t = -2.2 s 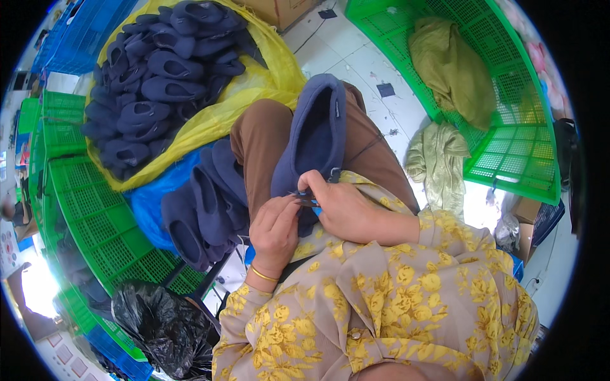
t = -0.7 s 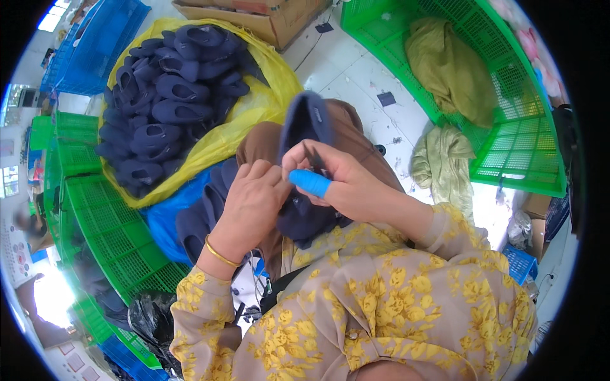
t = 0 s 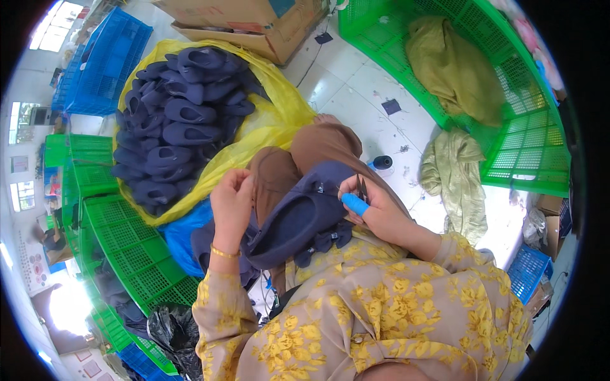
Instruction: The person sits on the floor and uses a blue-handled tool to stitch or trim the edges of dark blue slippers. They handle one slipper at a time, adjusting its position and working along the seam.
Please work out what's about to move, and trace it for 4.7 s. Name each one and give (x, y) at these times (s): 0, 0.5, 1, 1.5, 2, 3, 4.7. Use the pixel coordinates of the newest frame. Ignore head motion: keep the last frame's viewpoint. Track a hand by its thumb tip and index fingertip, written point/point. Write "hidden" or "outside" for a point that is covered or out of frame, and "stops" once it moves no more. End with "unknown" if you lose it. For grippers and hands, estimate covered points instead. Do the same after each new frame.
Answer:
dark blue slipper with bow: (300, 213) (305, 211) (302, 212) (302, 212) (302, 212) (315, 210) (316, 210)
black thread snips: (362, 190) (359, 200) (371, 211) (400, 214) (398, 223) (400, 192) (376, 188)
left hand: (253, 177)/(254, 177) (278, 152)/(274, 150) (186, 180)/(186, 181) (179, 155)/(182, 158) (284, 172)/(279, 180) (309, 179)/(308, 179) (313, 221)/(315, 217)
right hand: (344, 200)/(342, 198) (342, 206)/(340, 201) (356, 216)/(355, 210) (383, 217)/(381, 215) (383, 228)/(382, 224) (396, 202)/(392, 184) (355, 196)/(372, 206)

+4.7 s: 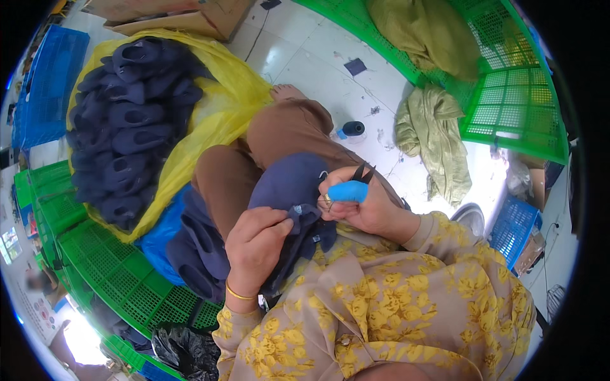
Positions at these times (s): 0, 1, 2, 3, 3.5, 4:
black thread snips: (356, 180) (364, 164) (328, 182) (328, 189) stops
left hand: (285, 226)/(286, 224) (277, 218)/(275, 189) (279, 168)/(280, 163) (284, 189)/(283, 185) (270, 184)/(274, 181) (278, 194)/(279, 193)
right hand: (331, 194)/(353, 201) (340, 169)/(349, 186) (314, 190)/(310, 174) (311, 191)/(314, 183) stops

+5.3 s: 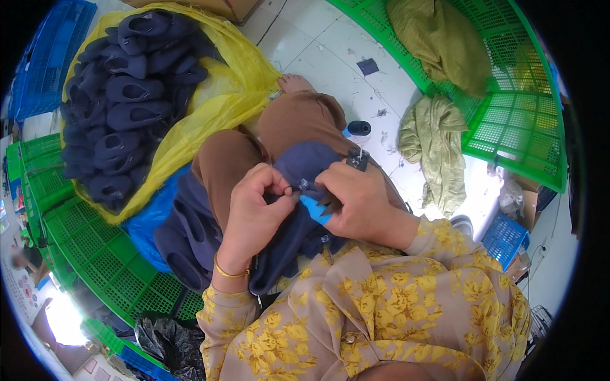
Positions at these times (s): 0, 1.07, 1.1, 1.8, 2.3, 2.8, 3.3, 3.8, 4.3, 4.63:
black thread snips: (336, 195) (330, 187) (331, 187) (375, 169) (502, 196) (485, 194) (451, 190) (365, 181) (331, 198) (354, 207)
left hand: (293, 198)/(284, 194) (303, 210)/(286, 202) (302, 210)/(285, 201) (277, 209)/(273, 188) (272, 159)/(279, 180) (295, 170)/(289, 168) (284, 177)/(283, 180) (281, 162)/(285, 167) stops
right hand: (320, 198)/(326, 187) (316, 187)/(319, 174) (316, 187)/(319, 174) (364, 173)/(371, 148) (500, 192)/(499, 186) (496, 235)/(496, 234) (476, 178)/(475, 167) (336, 191)/(328, 199) (323, 204)/(333, 195) (336, 219)/(347, 211)

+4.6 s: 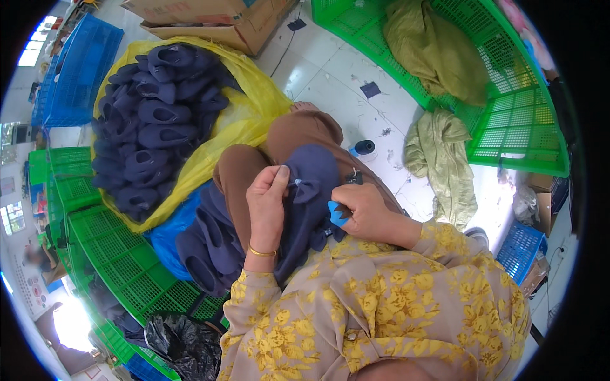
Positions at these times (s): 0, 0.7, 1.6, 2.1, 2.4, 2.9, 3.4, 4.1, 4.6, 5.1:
black thread snips: (346, 203) (343, 218) (338, 194) (337, 188) (338, 188) (336, 188) (336, 187) (317, 180) (425, 79) (388, 133)
left hand: (285, 169)/(290, 172) (303, 205)/(303, 189) (297, 183)/(296, 179) (299, 183)/(298, 178) (295, 180)/(299, 175) (297, 179)/(303, 180) (295, 178)/(303, 180) (301, 183)/(305, 179) (301, 176)/(303, 176) (305, 175)/(308, 175)
right hand: (331, 214)/(340, 206) (339, 228)/(338, 218) (338, 203)/(329, 196) (330, 197)/(329, 197) (333, 197)/(323, 191) (337, 198)/(319, 187) (332, 194)/(323, 187) (321, 191)/(315, 177) (421, 78)/(407, 68) unknown

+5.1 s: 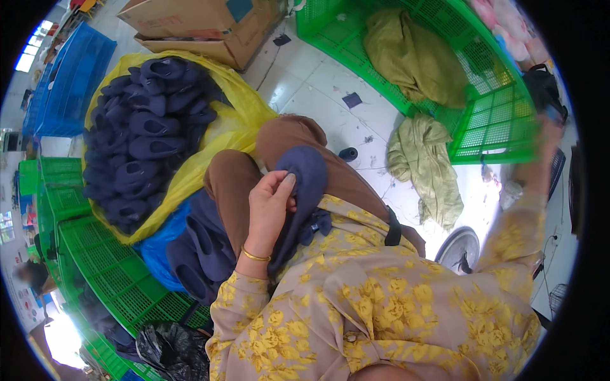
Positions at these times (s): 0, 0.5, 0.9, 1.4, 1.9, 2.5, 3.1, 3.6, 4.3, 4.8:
dark blue slipper with bow: (296, 205) (292, 202) (285, 210) (299, 205) (298, 201) stops
black thread snips: (366, 130) (334, 178) (336, 159) (342, 230) (377, 174) (321, 186) (419, 143) (347, 190) (381, 162) (458, 177)
left hand: (291, 176)/(294, 177) (299, 179)/(298, 179) (300, 185)/(297, 184) (299, 189)/(295, 186) (296, 204)/(296, 201) (292, 198)/(295, 198) (285, 201)/(288, 200) (282, 202)/(284, 199) (299, 188)/(281, 193) (292, 187)/(279, 197)
right hand: (549, 112)/(549, 107) (313, 189)/(324, 192) (314, 168)/(334, 179) (329, 251)/(324, 243) (366, 187)/(353, 168) (322, 200)/(309, 194) (416, 134)/(418, 138) (334, 204)/(334, 199) (361, 165)/(368, 167) (439, 186)/(446, 196)

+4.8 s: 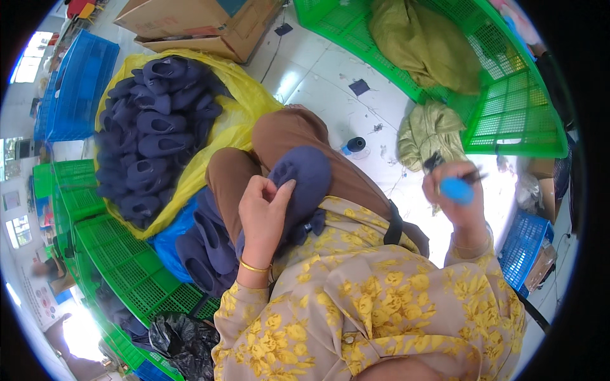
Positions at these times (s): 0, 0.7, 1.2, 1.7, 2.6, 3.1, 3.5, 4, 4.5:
black thread snips: (461, 177) (405, 161) (313, 188) (328, 164) (340, 183) (361, 172) (444, 114) (308, 184) (314, 180)
sewing needle with thread: hidden (385, 162) (296, 198) hidden hidden hidden hidden hidden hidden
left hand: (287, 184)/(274, 195) (304, 211)/(307, 212) (292, 213)/(295, 215) (299, 207)/(297, 203) (288, 192)/(285, 189) (296, 193)/(295, 189) (295, 188)/(295, 185) (285, 187)/(283, 187) (281, 193)/(275, 191)
right hand: (439, 187)/(447, 198) (399, 167)/(394, 155) (320, 200)/(302, 195) (310, 165)/(303, 161) (326, 193)/(335, 190) (339, 180)/(354, 186) (425, 117)/(422, 122) (323, 196)/(321, 186) (317, 189)/(323, 180)

